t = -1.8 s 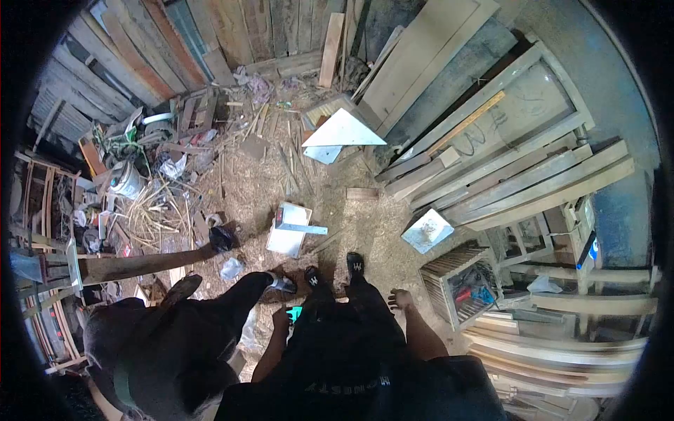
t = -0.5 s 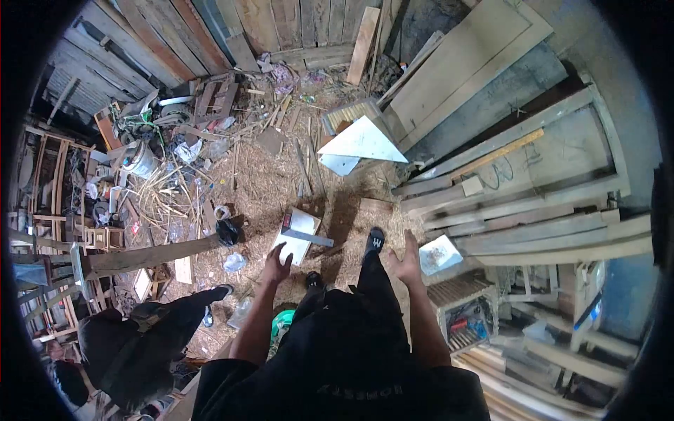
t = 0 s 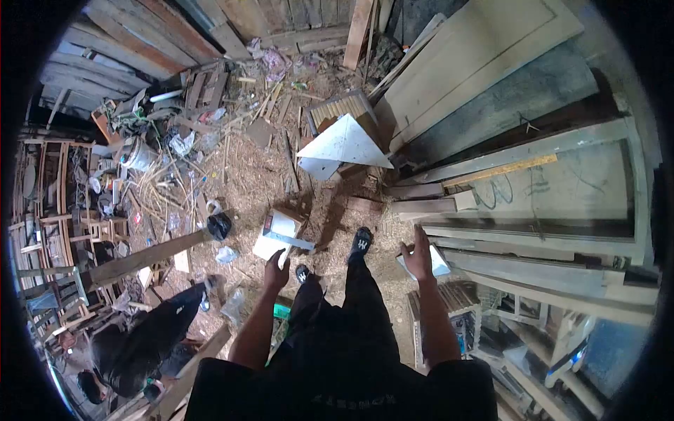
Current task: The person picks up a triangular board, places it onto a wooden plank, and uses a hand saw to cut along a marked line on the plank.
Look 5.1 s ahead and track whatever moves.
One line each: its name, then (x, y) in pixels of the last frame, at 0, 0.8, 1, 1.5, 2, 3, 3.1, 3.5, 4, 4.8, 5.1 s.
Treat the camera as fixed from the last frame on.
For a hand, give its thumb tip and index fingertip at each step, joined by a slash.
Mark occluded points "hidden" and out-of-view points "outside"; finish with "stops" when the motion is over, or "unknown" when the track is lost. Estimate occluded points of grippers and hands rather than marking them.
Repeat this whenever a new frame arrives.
white triangular board: (347, 146) (347, 146) (347, 146) (343, 142) (345, 145) (351, 126) (358, 130) (420, 185) (437, 329) (356, 416) outside
left hand: (288, 260)/(283, 249) (281, 190)/(279, 178) (286, 163)/(286, 152) (308, 155)/(305, 140) (314, 161)/(312, 138) (304, 140)/(310, 107) (312, 138)/(319, 105) (382, 163)/(400, 138) (433, 306)/(460, 300) (373, 411)/(386, 418) outside
right hand: (400, 245)/(417, 224) (383, 187)/(393, 168) (373, 171)/(383, 155) (368, 156)/(379, 143) (367, 159)/(378, 143) (377, 156)/(396, 135) (385, 164)/(405, 145) (426, 233)/(452, 229) (409, 365)/(424, 372) (322, 419)/outside outside

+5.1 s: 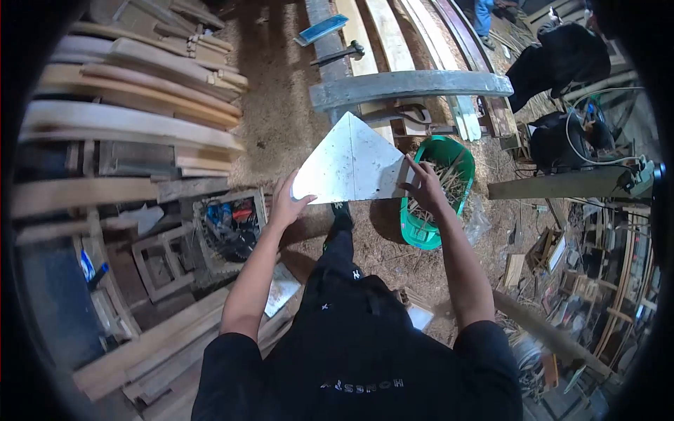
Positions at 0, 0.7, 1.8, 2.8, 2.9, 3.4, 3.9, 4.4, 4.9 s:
white triangular board: (351, 166) (356, 104) (372, 86) (373, 84) (373, 83) stops
left hand: (314, 198)/(296, 170) (323, 128)/(310, 106) (348, 104)/(336, 88) (341, 97)/(336, 85) (340, 94)/(336, 83) (341, 95)/(337, 89) (352, 111)/(350, 107) (331, 94)/(329, 94) (346, 65)/(344, 67)
right hand: (400, 187)/(407, 153) (397, 121)/(401, 96) (404, 92)/(406, 77) (416, 88)/(419, 79) (423, 89)/(426, 86) (420, 88)/(418, 93) (389, 87)/(391, 90) (387, 90)/(390, 92) (385, 112)/(384, 115)

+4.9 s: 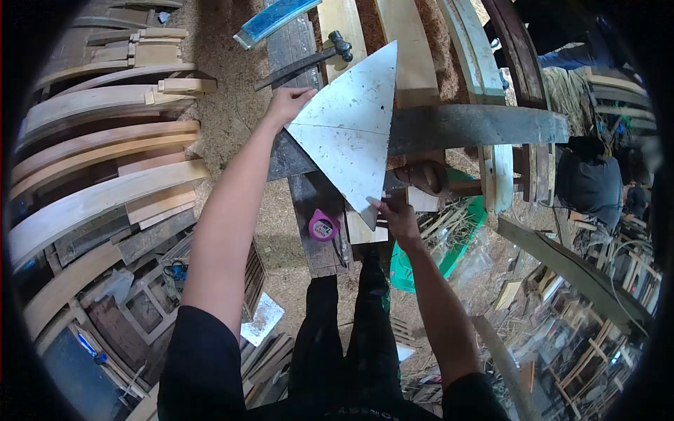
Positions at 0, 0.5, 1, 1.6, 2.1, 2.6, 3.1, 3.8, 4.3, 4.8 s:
white triangular board: (353, 128) (349, 134) (358, 143) (364, 148) stops
hand saw with wooden handle: (394, 179) (394, 179) (394, 179) (394, 179) (394, 179) (394, 179) (394, 179) (413, 198) (405, 205) (399, 225)
left hand: (314, 93)/(312, 92) (305, 128)/(299, 129) (327, 175)/(323, 185) (330, 180)/(331, 189) (330, 181)/(332, 190) (323, 214)/(324, 213) (326, 197)/(321, 191) (315, 198)/(316, 191) (320, 200)/(320, 190) (321, 207)/(325, 191)
right hand: (377, 201)/(376, 200) (425, 177)/(423, 174) (444, 133)/(449, 128) (437, 147)/(438, 154) (440, 145)/(439, 150) (437, 202)/(431, 203) (437, 191)/(440, 186) (427, 172)/(433, 171) (433, 179)/(431, 167) (435, 193)/(430, 182)

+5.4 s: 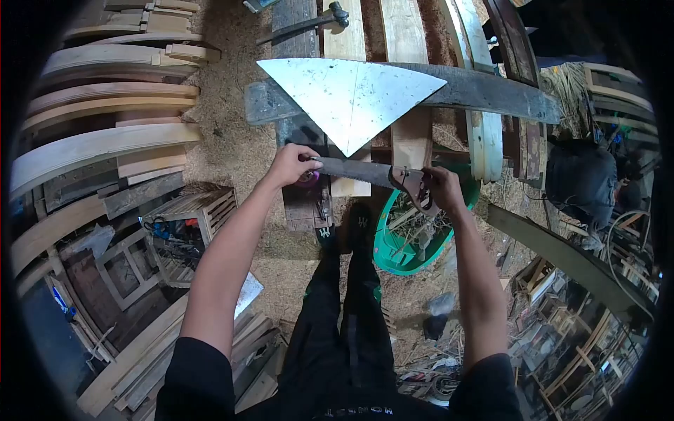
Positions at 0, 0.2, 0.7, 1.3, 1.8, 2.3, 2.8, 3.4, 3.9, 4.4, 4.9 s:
white triangular board: (352, 98) (352, 98) (352, 98) (352, 98) (352, 98) (352, 98) (352, 96) (348, 92) (347, 87) (346, 85) (346, 81)
hand saw with wooden handle: (377, 175) (367, 186) (359, 152) (364, 109) (369, 100) (372, 105) (380, 105) (381, 99) (379, 95) (378, 89) (384, 83)
left hand: (318, 166)/(315, 159) (303, 174)/(304, 169) (282, 124)/(282, 121) (297, 91)/(295, 89) (309, 75)/(308, 74) (302, 65)/(300, 65) (308, 64)/(303, 58) (304, 57)/(296, 57) (303, 57)/(297, 54) (316, 66)/(303, 48) (329, 86)/(314, 46)
right hand: (426, 179)/(425, 170) (419, 193)/(418, 182) (427, 175)/(425, 163) (419, 114)/(415, 105) (424, 108)/(423, 103) (425, 105)/(429, 105) (435, 110)/(436, 109) (434, 109)/(434, 107) (429, 111)/(428, 111) (423, 111)/(421, 116) (427, 110)/(422, 111)

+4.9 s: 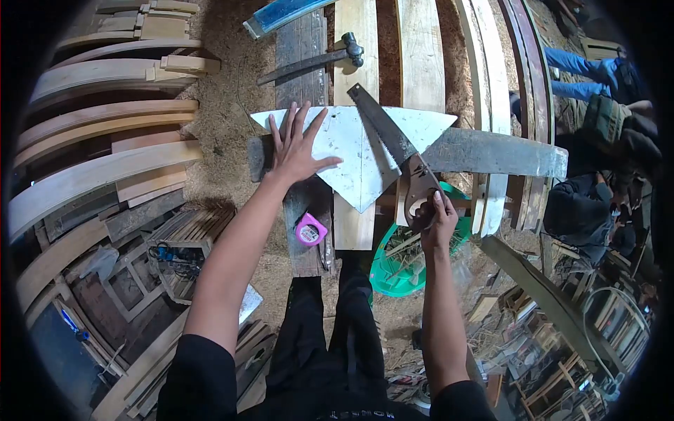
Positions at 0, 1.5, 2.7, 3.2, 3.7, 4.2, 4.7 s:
hand saw with wooden handle: (396, 144) (371, 148) (364, 153) (367, 141) (366, 145) (362, 160) (364, 147)
right hand: (437, 192)/(432, 189) (383, 195)/(377, 209) (370, 204)/(364, 220) (374, 187)/(368, 205) (371, 193)/(368, 212) (367, 205)/(364, 222) (368, 193)/(366, 210)

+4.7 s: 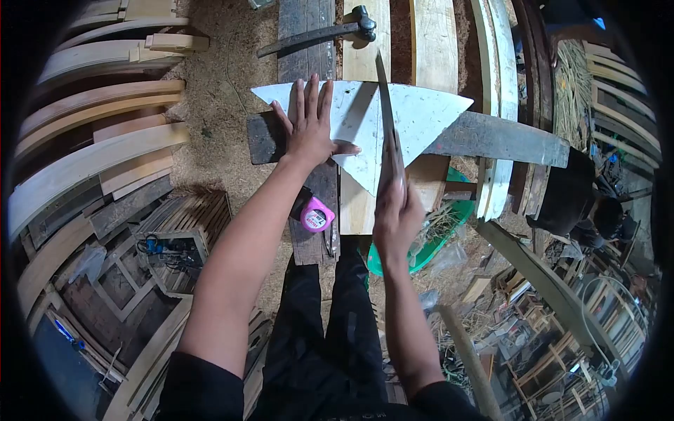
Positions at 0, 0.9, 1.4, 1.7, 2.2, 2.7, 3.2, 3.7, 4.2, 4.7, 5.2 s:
hand saw with wooden handle: (389, 126) (387, 104) (388, 109) (388, 106) (387, 108) (392, 127) (391, 149) (400, 136) (399, 134) (393, 93) (411, 113)
right hand: (394, 177)/(389, 196) (393, 152)/(391, 173) (395, 162)/(391, 180) (393, 159)/(392, 179) (391, 160)/(387, 178) (395, 178)/(392, 195) (396, 198)/(391, 215) (410, 190)/(407, 214) (406, 180)/(402, 200) (405, 139)/(399, 154) (414, 152)/(401, 175)

